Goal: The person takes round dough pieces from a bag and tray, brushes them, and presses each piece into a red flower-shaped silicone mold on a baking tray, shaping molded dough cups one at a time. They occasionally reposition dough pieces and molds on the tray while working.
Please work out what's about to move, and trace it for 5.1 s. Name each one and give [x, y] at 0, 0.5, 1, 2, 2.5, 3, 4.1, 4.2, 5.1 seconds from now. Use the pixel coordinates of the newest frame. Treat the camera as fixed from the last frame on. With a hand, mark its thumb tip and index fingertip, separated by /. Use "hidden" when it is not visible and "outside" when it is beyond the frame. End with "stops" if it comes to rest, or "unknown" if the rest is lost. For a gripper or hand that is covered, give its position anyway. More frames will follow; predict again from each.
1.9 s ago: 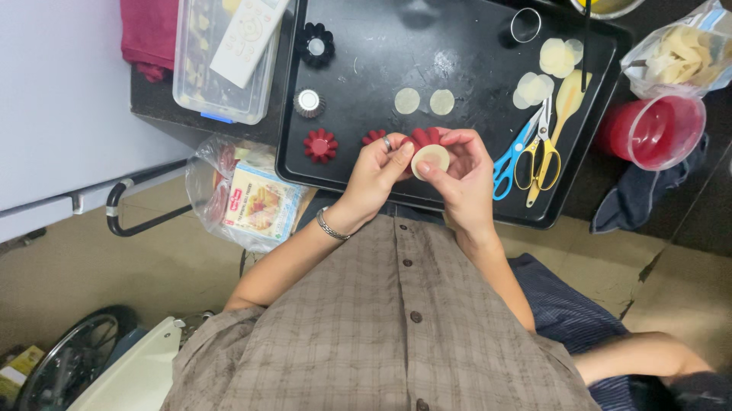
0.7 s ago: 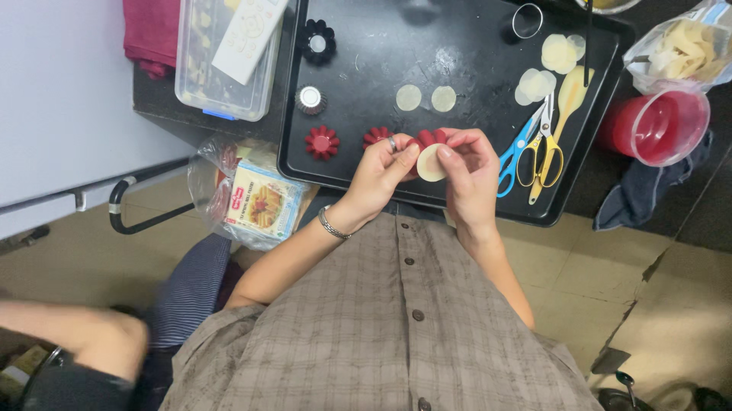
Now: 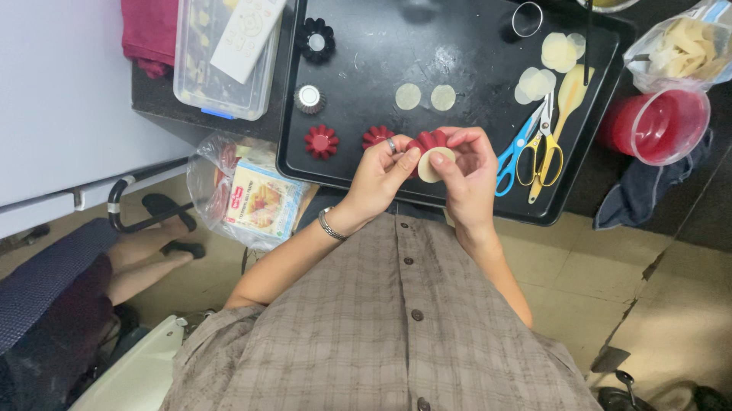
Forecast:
red fluted flower mold: [430, 146] [424, 140] [426, 146] [428, 143] [432, 145] [429, 142] [328, 150] [327, 149] [347, 131]
round dough piece: [436, 164] [426, 156] [430, 164] [430, 161] [436, 165] [430, 161] [337, 155] [336, 153] [353, 138]
red flower mold with black interior: [316, 41] [316, 41] [316, 41] [316, 41] [316, 41] [316, 41] [315, 40] [320, 34] [438, 45]
left hand: [413, 150]/[423, 152] [400, 141]/[416, 145] [407, 149]/[417, 153] [407, 144]/[420, 148] [414, 148]/[425, 152] [407, 143]/[420, 149] [304, 153]/[317, 146] [302, 151]/[316, 144] [320, 132]/[338, 127]
right hand: [435, 156]/[450, 142] [428, 174]/[441, 139] [450, 155]/[449, 155] [456, 154]/[454, 155] [436, 157]/[454, 137] [449, 154]/[461, 132] [338, 62]/[332, 17] [339, 58]/[339, 15] [480, 39]/[451, 17]

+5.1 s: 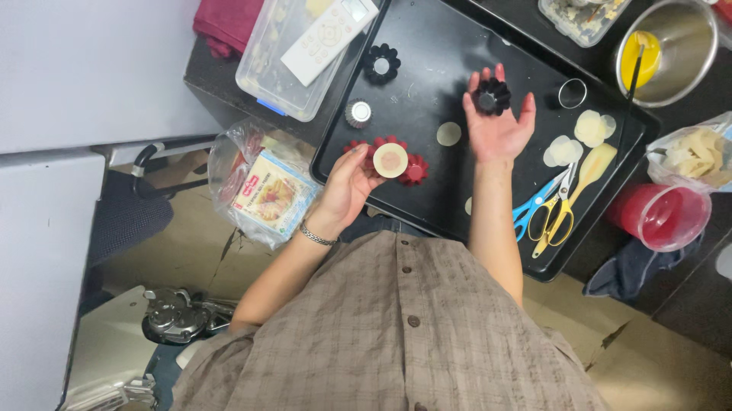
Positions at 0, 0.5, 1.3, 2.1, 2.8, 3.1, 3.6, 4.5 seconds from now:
red fluted flower mold: [387, 152] [406, 152] [437, 163] [427, 185] [432, 229] hidden hidden hidden
round dough piece: [390, 160] [408, 158] [438, 172] hidden hidden hidden hidden hidden
red flower mold with black interior: [492, 97] [528, 101] [464, 189] [452, 189] [445, 237] [426, 189] [401, 159] [429, 156]
round dough piece: [448, 134] [448, 134] [448, 134] [448, 134] [448, 134] [448, 134] [444, 134] [427, 164]
left hand: [361, 147]/[379, 147] [379, 143]/[398, 145] [412, 159]/[429, 162] [438, 215]/[436, 185] [429, 258]/[428, 229] [417, 207]/[418, 186] [392, 161]/[392, 146] [403, 145]/[412, 152]
right hand: [523, 98]/[502, 72] [552, 111]/[521, 85] [431, 202]/[473, 163] [430, 207]/[464, 169] [432, 253]/[444, 236] [429, 204]/[432, 176] [443, 139]/[456, 128] [446, 161]/[451, 165]

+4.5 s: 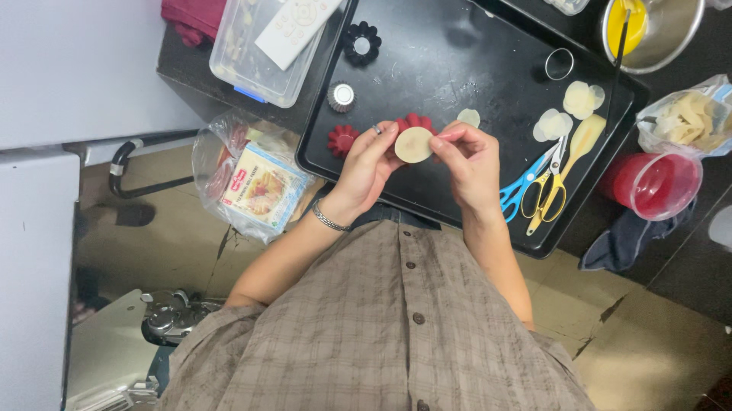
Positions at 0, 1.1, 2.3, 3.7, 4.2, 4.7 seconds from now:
red flower mold with black interior: [413, 132] [422, 134] [426, 140] stops
round dough piece: [414, 145] [423, 150] [430, 156] [426, 160] stops
left hand: [388, 127]/[399, 133] [397, 131]/[412, 134] [404, 136]/[419, 140] stops
right hand: [434, 140]/[439, 145] [423, 154]/[440, 122] [424, 157]/[442, 135] [448, 158]/[442, 135] [428, 162]/[439, 135] [429, 163]/[440, 138]

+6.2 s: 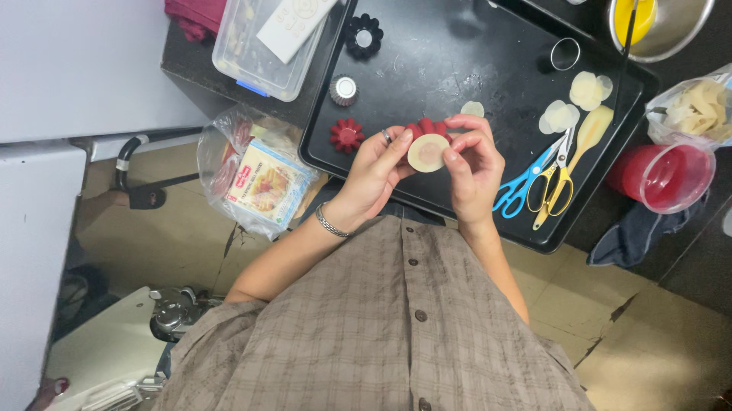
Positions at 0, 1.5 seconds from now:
red flower mold with black interior: [428, 136] [356, 139]
round dough piece: [429, 153] [363, 147]
left hand: [404, 134]/[419, 138] [337, 138]/[352, 134]
right hand: [447, 150]/[450, 153] [367, 60]/[375, 10]

